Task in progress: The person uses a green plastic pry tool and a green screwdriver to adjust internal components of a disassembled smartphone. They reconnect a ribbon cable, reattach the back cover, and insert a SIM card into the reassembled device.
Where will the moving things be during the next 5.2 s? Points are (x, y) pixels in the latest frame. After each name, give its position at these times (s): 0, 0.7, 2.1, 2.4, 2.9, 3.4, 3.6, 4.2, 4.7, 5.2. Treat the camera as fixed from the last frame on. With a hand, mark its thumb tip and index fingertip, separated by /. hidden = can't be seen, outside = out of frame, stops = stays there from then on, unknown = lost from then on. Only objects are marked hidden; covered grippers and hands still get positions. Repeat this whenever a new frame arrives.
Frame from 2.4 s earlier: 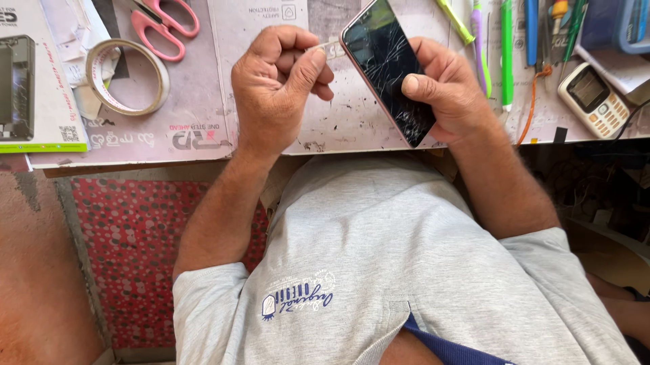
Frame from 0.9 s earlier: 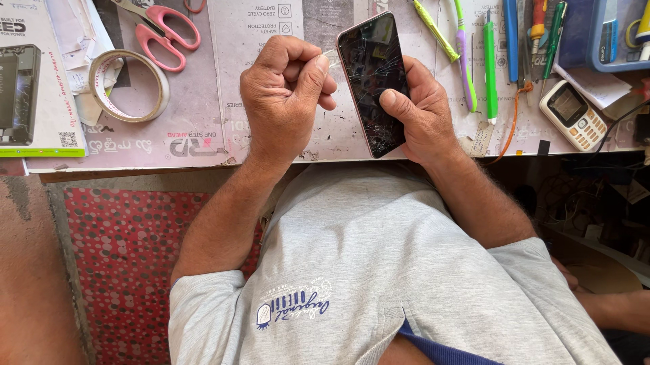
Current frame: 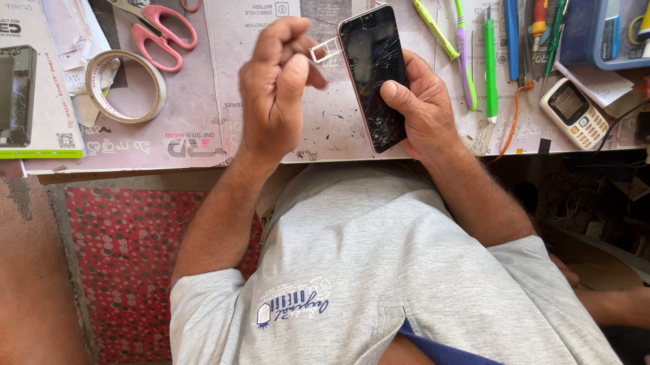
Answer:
white SIM card tray: (325, 50) (309, 46) (329, 54) (328, 54) (324, 50) (331, 50) (334, 58) (332, 57) stops
left hand: (301, 62)/(308, 31) (299, 59)/(295, 53) (322, 56)/(320, 60) (323, 57)/(323, 63) (321, 54)/(319, 55) (318, 60)/(322, 55) (310, 66)/(326, 58) (312, 70)/(324, 58) stops
right hand: (387, 85)/(376, 56) (396, 82)/(378, 58) (386, 90)/(371, 60) (386, 89)/(374, 61) (383, 89)/(373, 60) (396, 80)/(374, 67) (396, 85)/(372, 72) (394, 86)/(372, 73) (389, 87)/(369, 67) (388, 86)/(368, 64)

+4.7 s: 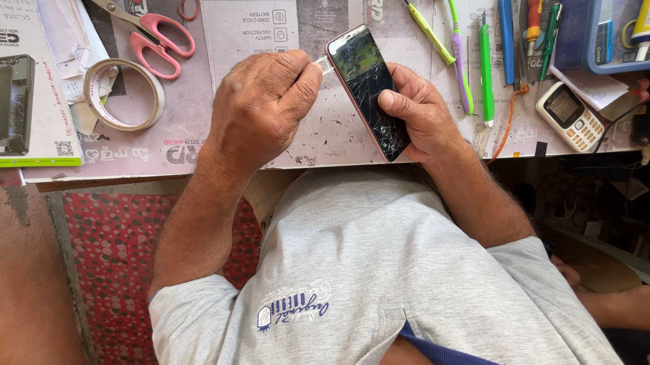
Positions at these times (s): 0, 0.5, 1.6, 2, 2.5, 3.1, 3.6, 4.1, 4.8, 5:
white SIM card tray: (323, 65) (325, 63) (329, 60) (331, 59) (334, 62) (330, 68) (335, 71) (331, 72) hidden hidden
left hand: (312, 84)/(318, 67) (311, 80)/(320, 66) (322, 62)/(323, 67) (317, 62)/(333, 31) (321, 62)/(340, 32) (321, 77)/(339, 39) stops
right hand: (385, 93)/(365, 73) (384, 92)/(364, 70) (375, 102)/(367, 67) (389, 93)/(368, 66) (392, 93)/(364, 75) (385, 101)/(371, 65) stops

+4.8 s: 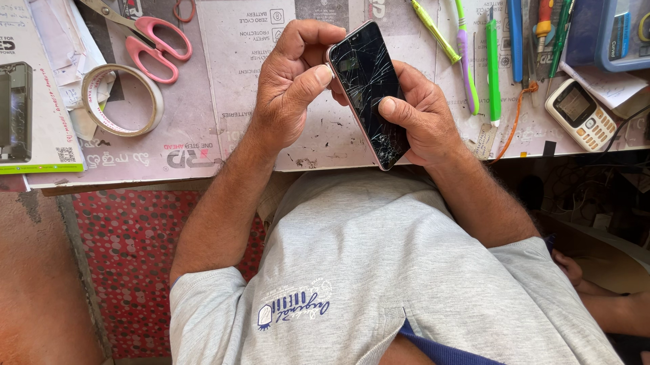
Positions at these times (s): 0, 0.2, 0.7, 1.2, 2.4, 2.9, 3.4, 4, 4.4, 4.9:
pink smartphone with cracked screen: (369, 94) (368, 94) (374, 98) (356, 61) (287, 54) (293, 61) (290, 52) (286, 54) stops
left hand: (326, 73)/(338, 41) (325, 73)/(337, 40) (331, 71)/(339, 44) (341, 75)/outside (217, 29)/(289, 10) (248, 41)/(288, 39) (223, 21)/(305, 18) (217, 32)/(289, 23) (216, 32)/(287, 30) (215, 39)/(285, 35)
right hand: (385, 103)/(366, 68) (385, 102)/(368, 69) (389, 95)/(361, 81) (362, 80)/(366, 26) (323, 98)/(319, 66) (325, 114)/(326, 108) (330, 109)/(319, 100) (324, 108)/(311, 99) stops

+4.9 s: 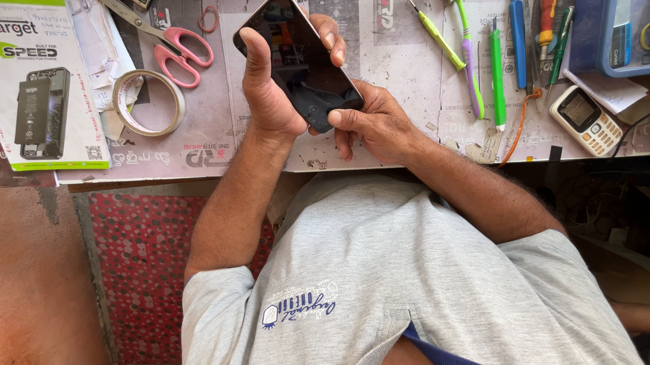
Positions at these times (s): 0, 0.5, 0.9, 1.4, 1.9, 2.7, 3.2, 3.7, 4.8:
pink smartphone with cracked screen: (300, 63) (301, 63) (298, 66) (299, 69) (298, 72) (307, 79) (304, 80) (312, 73) (368, 67)
left hand: (240, 44)/(303, 42) (242, 46)/(315, 49) (240, 50)/(314, 50) (243, 54)/(314, 54) (244, 59)/(313, 54) (260, 58)/(310, 54) (257, 61)/(312, 55) (263, 51)/(318, 48) (334, 37)/(342, 33)
right hand: (335, 113)/(326, 107) (336, 112)/(328, 107) (334, 114)/(324, 106) (335, 115)/(327, 108) (333, 116)/(326, 108) (333, 115)/(324, 106) (333, 116)/(324, 107) (337, 112)/(325, 92) (382, 99)/(385, 73)

